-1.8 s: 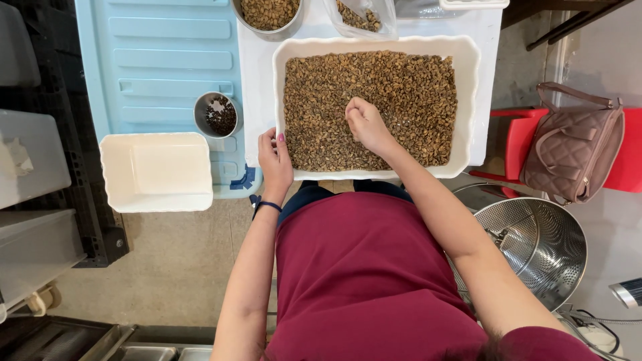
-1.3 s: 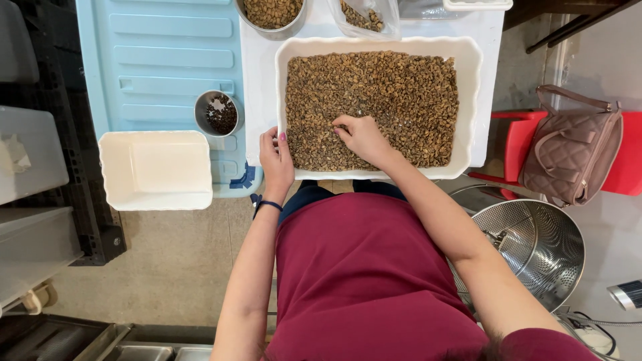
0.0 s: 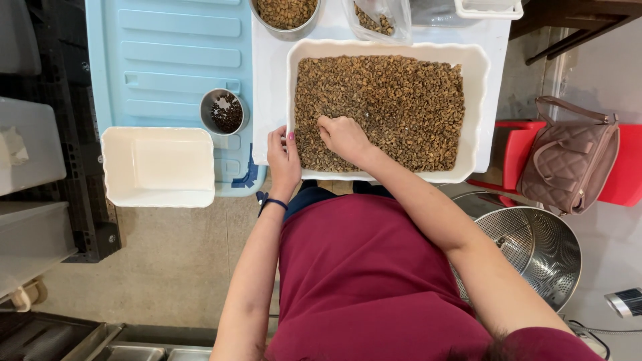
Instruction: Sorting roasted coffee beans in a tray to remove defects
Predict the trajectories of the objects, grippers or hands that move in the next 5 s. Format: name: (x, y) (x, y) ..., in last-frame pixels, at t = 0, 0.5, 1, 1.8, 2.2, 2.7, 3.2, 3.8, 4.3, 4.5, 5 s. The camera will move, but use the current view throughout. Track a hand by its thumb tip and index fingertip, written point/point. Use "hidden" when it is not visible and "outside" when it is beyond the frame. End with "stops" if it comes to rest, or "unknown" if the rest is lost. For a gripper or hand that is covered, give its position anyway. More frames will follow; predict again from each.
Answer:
right hand: (323, 126)/(321, 129) (339, 131)/(335, 139) (330, 143)/(327, 143) (323, 147)/(326, 145) (321, 143)/(326, 147) (350, 124)/(351, 128) (327, 130)/(325, 140) (315, 143)/(312, 141) (374, 139)/(365, 148) (383, 135)/(376, 142) (367, 142)/(362, 139)

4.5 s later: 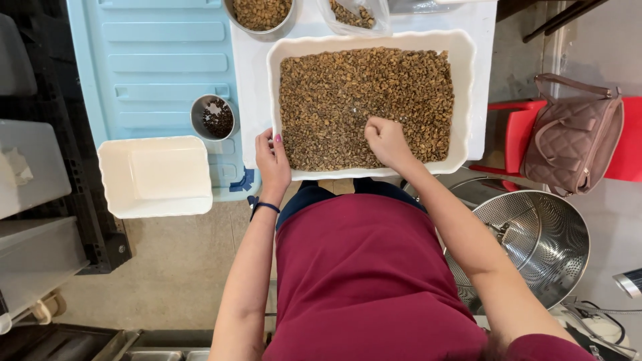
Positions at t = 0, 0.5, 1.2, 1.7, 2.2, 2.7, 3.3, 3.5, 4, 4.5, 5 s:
small handful of roasted coffee beans: hidden hidden hidden hidden (343, 118) (360, 109) (347, 119) (343, 122) (333, 129) hidden hidden
right hand: (370, 129)/(364, 137) (355, 138)/(350, 135) (350, 124)/(342, 132) (333, 124)/(329, 122) (343, 116)/(338, 124) (359, 109)/(356, 110) (339, 137)/(335, 133) (337, 138)/(334, 134) (339, 129)/(331, 131) (345, 128)/(339, 135) (341, 124)/(331, 116)

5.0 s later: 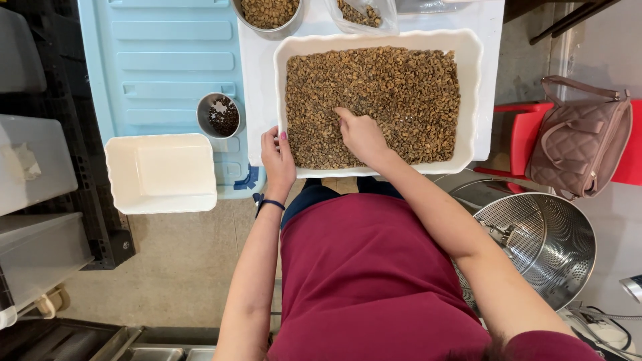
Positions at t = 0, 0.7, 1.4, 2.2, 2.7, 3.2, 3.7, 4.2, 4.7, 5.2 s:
right hand: (345, 122)/(336, 114) (373, 142)/(369, 136) (343, 114)/(341, 114) (340, 111)/(335, 107) (343, 114)/(341, 111) (359, 102)/(354, 107) (345, 119)/(339, 122) (341, 120)/(343, 124) (339, 125)/(334, 133) (357, 123)/(350, 124)

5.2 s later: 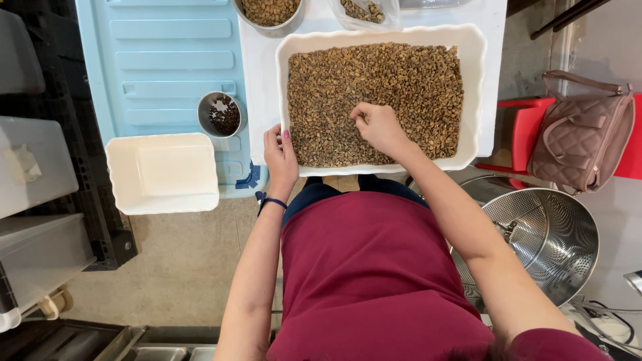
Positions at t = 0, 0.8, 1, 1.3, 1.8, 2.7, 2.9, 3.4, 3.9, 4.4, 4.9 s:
small handful of roasted coffee beans: hidden hidden hidden hidden hidden (341, 120) (340, 122) (302, 58) outside hidden hidden
right hand: (360, 121)/(352, 122) (355, 142)/(352, 143) (350, 139)/(346, 140) (357, 133)/(348, 123) (340, 139)/(335, 137) (340, 119)/(334, 126) (338, 122)/(338, 123) (297, 37)/(293, 46) outside (370, 82)/(377, 72) (376, 92)/(371, 81)

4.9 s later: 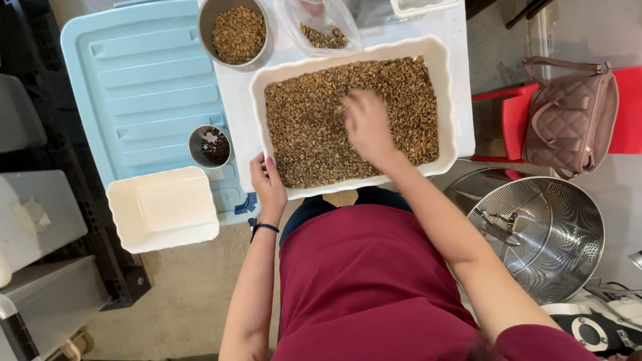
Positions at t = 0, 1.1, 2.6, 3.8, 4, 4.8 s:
right hand: (348, 110)/(342, 101) (368, 79)/(367, 73) (385, 120)/(372, 122) (366, 129)/(364, 129) (370, 119)/(365, 124) (345, 139)/(337, 143)

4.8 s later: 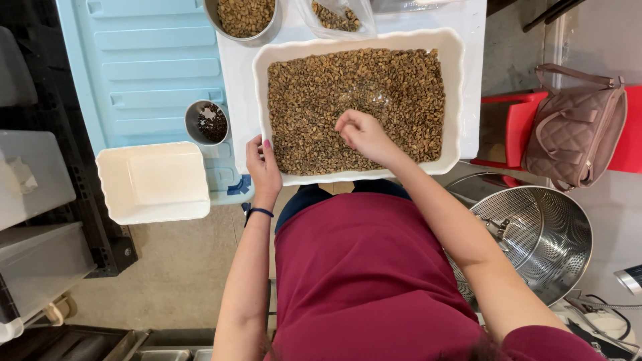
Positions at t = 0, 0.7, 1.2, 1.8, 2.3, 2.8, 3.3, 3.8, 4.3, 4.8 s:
right hand: (347, 128)/(338, 131) (319, 125)/(310, 124) (308, 121)/(303, 120) (322, 109)/(310, 115) (314, 116)/(306, 115) (314, 122)/(305, 123) (311, 124)/(310, 123) (330, 112)/(324, 122) (311, 115)/(310, 114) (327, 124)/(324, 132)

